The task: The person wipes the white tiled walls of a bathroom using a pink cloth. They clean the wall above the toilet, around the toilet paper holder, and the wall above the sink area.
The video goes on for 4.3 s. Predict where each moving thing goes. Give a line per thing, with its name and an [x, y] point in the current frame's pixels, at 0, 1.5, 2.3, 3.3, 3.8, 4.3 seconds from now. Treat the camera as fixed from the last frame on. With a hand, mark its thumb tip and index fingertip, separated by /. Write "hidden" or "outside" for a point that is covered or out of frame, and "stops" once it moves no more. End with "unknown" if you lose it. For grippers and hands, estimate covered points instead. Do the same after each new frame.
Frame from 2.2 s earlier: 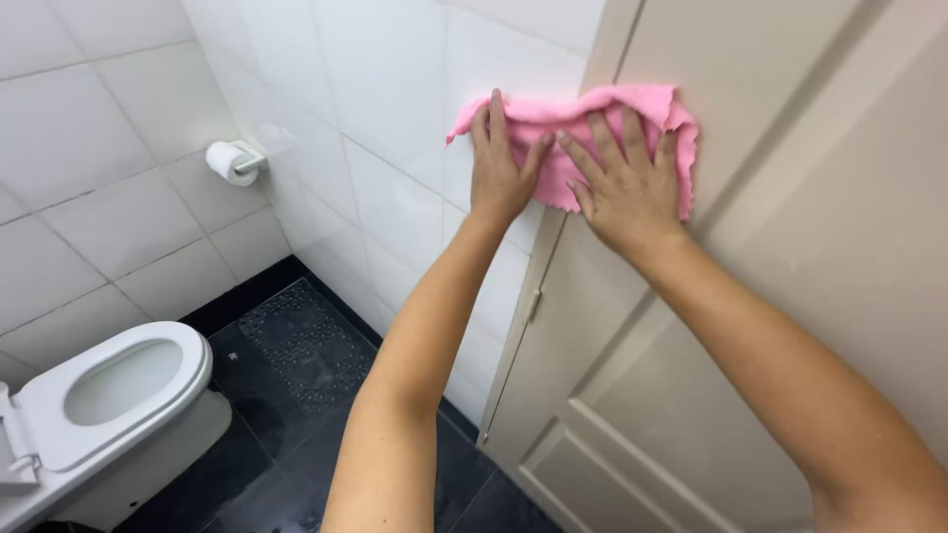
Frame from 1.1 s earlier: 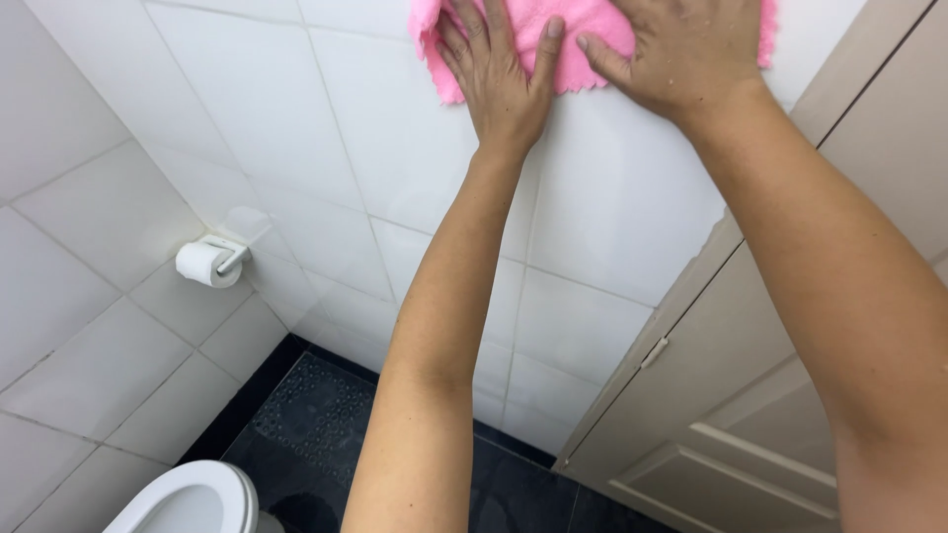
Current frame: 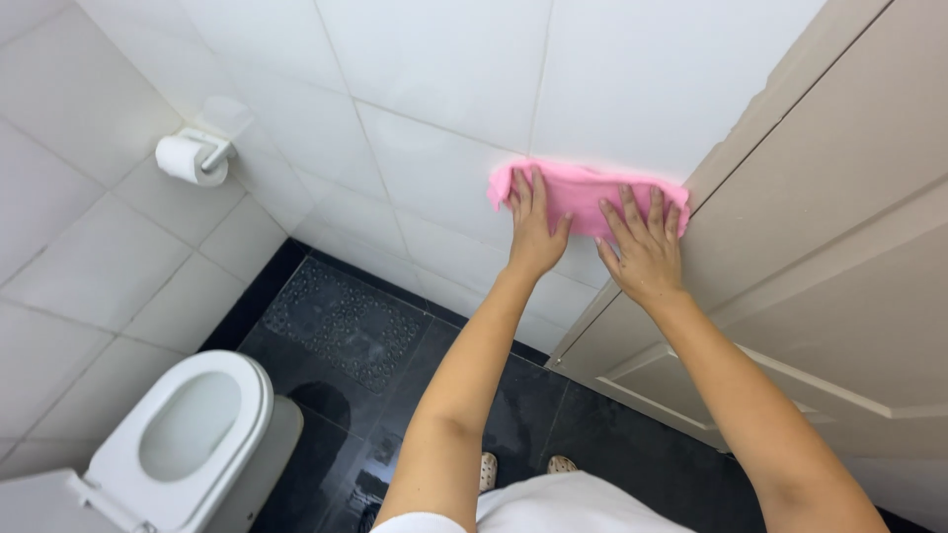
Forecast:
pink cleaning cloth: [590, 200] [524, 228] [550, 164] [465, 66] [402, 92] outside
left hand: [571, 216]/[534, 169] [525, 225]/[478, 202] [562, 167]/[496, 123] [471, 81]/[394, 17] [412, 104]/[340, 38] outside
right hand: [598, 244]/[601, 204] [551, 275]/[541, 243] [571, 218]/[575, 179] [483, 102]/[481, 49] [427, 127]/[421, 80] outside

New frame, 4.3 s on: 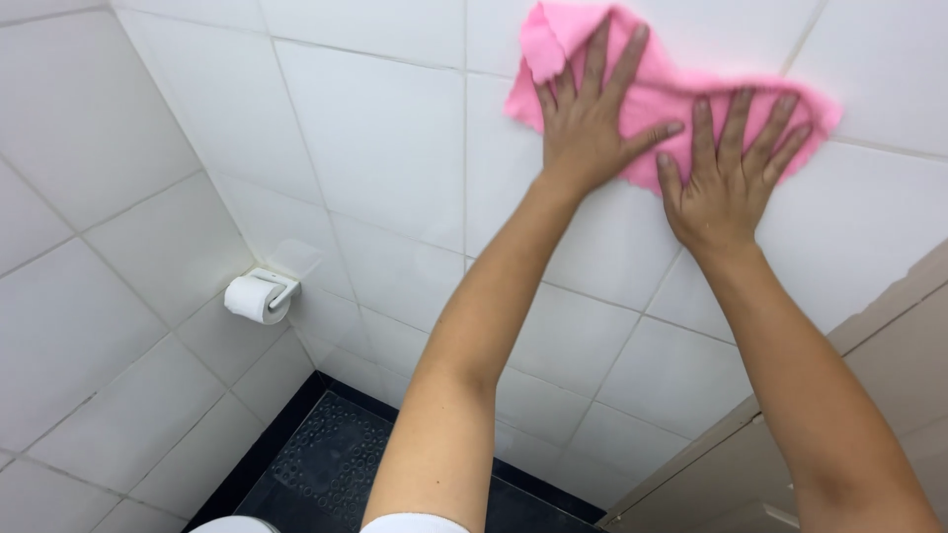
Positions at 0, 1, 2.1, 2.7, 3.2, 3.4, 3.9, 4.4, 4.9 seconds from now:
pink cleaning cloth: [664, 110] [500, 202] [525, 148] [433, 132] [463, 250] [490, 274] [570, 274] [586, 264] [542, 300]
left hand: [682, 136]/[640, 32] [511, 218]/[455, 162] [514, 149]/[482, 102] [433, 135]/[391, 87] [464, 252]/[433, 216] [489, 283]/[458, 246] [547, 291]/[536, 244] [556, 258]/[550, 227] [521, 295]/[510, 267]
right hand: [663, 160]/[701, 98] [512, 226]/[507, 185] [524, 188]/[538, 138] [445, 184]/[449, 140] [489, 286]/[479, 256] [517, 313]/[505, 280] [601, 319]/[595, 283] [593, 302]/[589, 275] [558, 336]/[549, 313]

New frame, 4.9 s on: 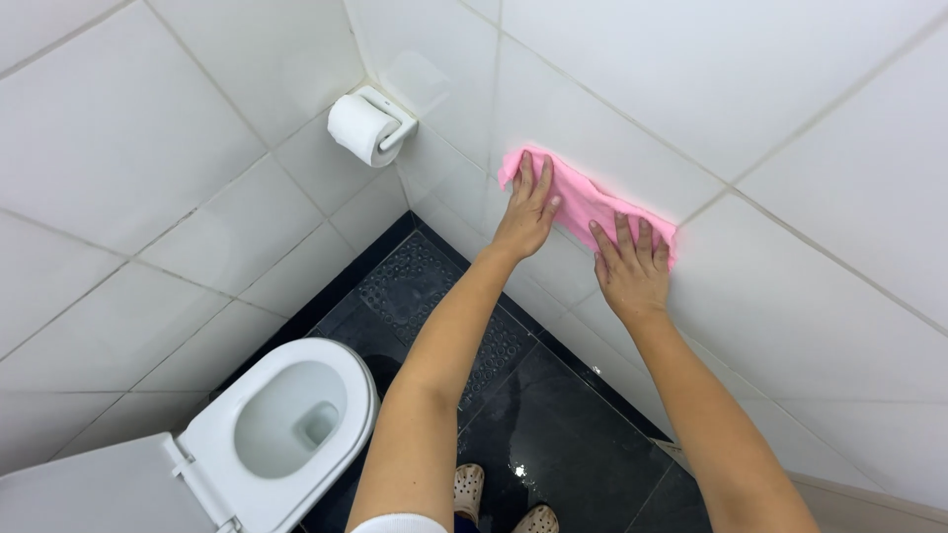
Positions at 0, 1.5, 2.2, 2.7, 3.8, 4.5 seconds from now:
pink cleaning cloth: [587, 207] [554, 212] [649, 282] [677, 273] [624, 284] [534, 249]
left hand: [560, 198]/[550, 158] [543, 209]/[516, 178] [629, 287]/[626, 261] [658, 285]/[659, 258] [606, 285]/[616, 270] [531, 260]/[500, 232]
right hand: [599, 255]/[593, 225] [572, 238]/[562, 216] [655, 307]/[656, 285] [679, 298]/[684, 280] [618, 313]/[623, 295] [548, 271]/[540, 252]

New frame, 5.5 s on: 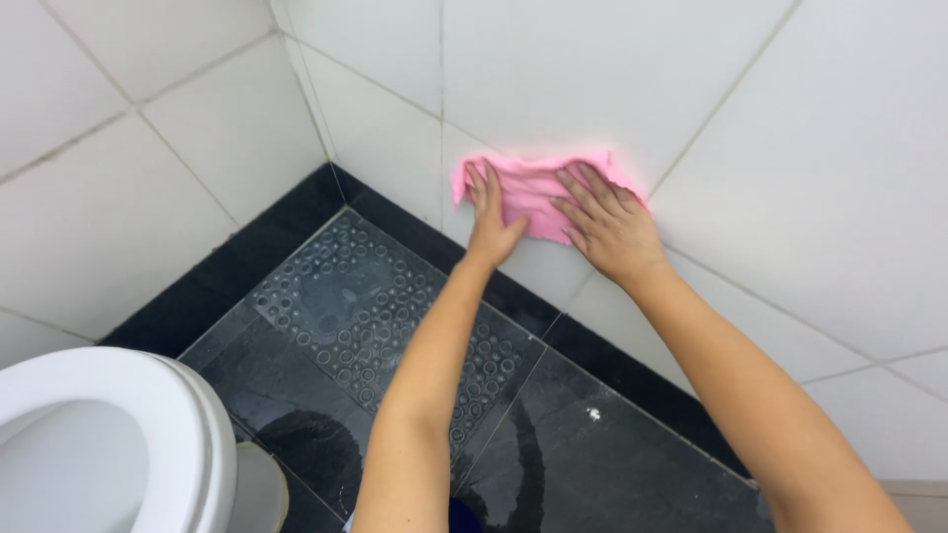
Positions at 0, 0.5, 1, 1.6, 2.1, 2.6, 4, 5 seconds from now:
pink cleaning cloth: [542, 195] [939, 8] hidden hidden hidden hidden hidden hidden
left hand: [531, 215]/[486, 158] [841, 103]/outside unknown
right hand: [566, 225]/[555, 188] outside unknown

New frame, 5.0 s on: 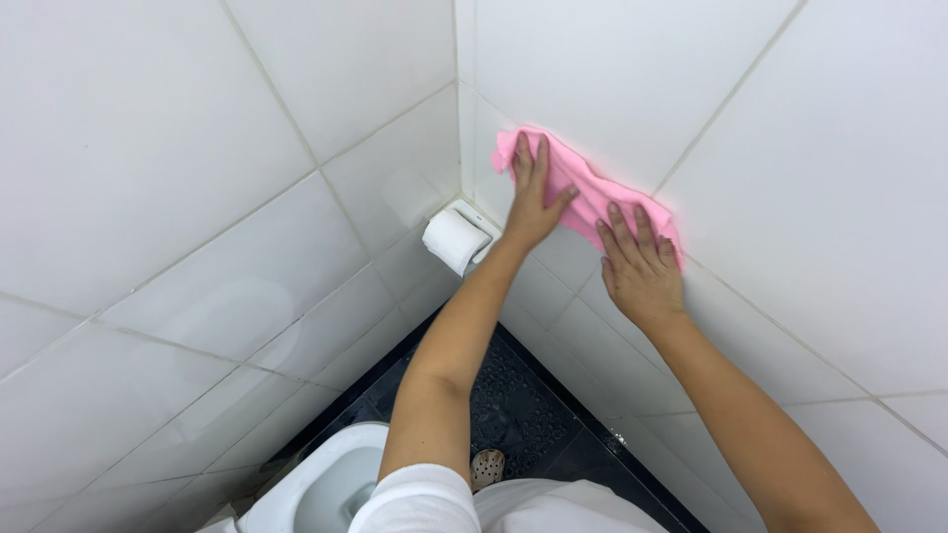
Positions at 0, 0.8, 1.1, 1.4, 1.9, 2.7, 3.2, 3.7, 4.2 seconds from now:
pink cleaning cloth: [590, 195] [538, 264] [594, 313] [617, 322] [594, 311] [540, 295] [574, 344] [551, 387] [501, 431]
left hand: [578, 188]/[542, 135] [525, 248]/[493, 233] [592, 304]/[558, 273] [619, 329]/[590, 288] [581, 307]/[577, 275] [530, 292]/[515, 268] [571, 343]/[559, 319] [550, 382]/[532, 356] [482, 433]/[461, 421]
right hand: [606, 261]/[601, 220] [563, 316]/[556, 281] [610, 365]/[609, 331] [625, 382]/[624, 348] [604, 371]/[602, 339] [554, 340]/[550, 315] [578, 373]/[574, 349] [569, 392]/[574, 354] [539, 406]/[545, 392]

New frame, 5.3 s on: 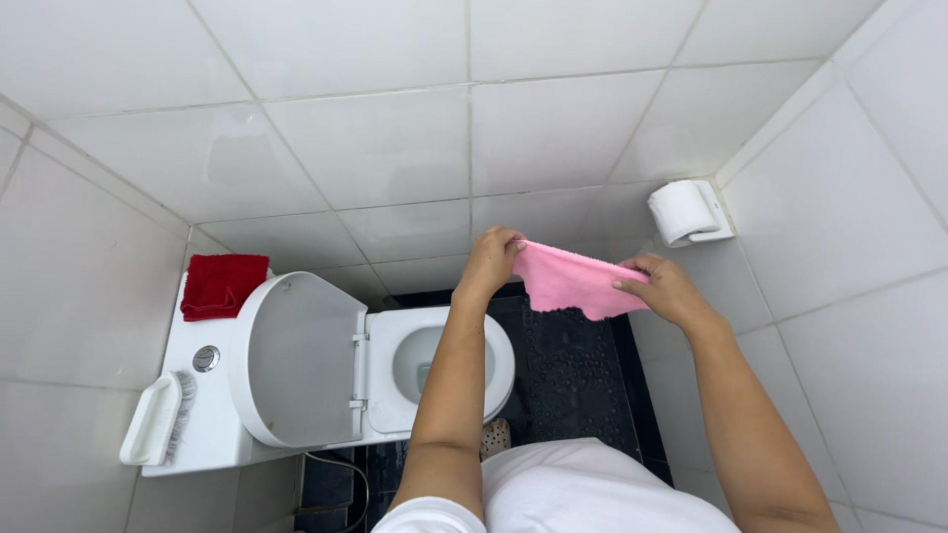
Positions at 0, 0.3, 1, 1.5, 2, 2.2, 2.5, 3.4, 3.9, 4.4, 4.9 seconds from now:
pink cleaning cloth: [578, 281] [547, 264] [604, 224] [643, 195] [749, 136] [758, 129] [733, 106] outside outside outside outside
left hand: [522, 243]/[523, 239] [491, 232]/[493, 226] [584, 216]/[598, 184] [621, 185]/[651, 161] [697, 172]/[700, 146] [721, 154]/[724, 143] [711, 87]/[710, 72] outside outside outside outside
right hand: [616, 283]/[620, 271] [600, 262]/[593, 250] [621, 212]/[616, 196] [657, 174]/[656, 158] [764, 101]/[765, 90] [769, 90]/[765, 80] [790, 40]/[791, 28] outside outside outside outside

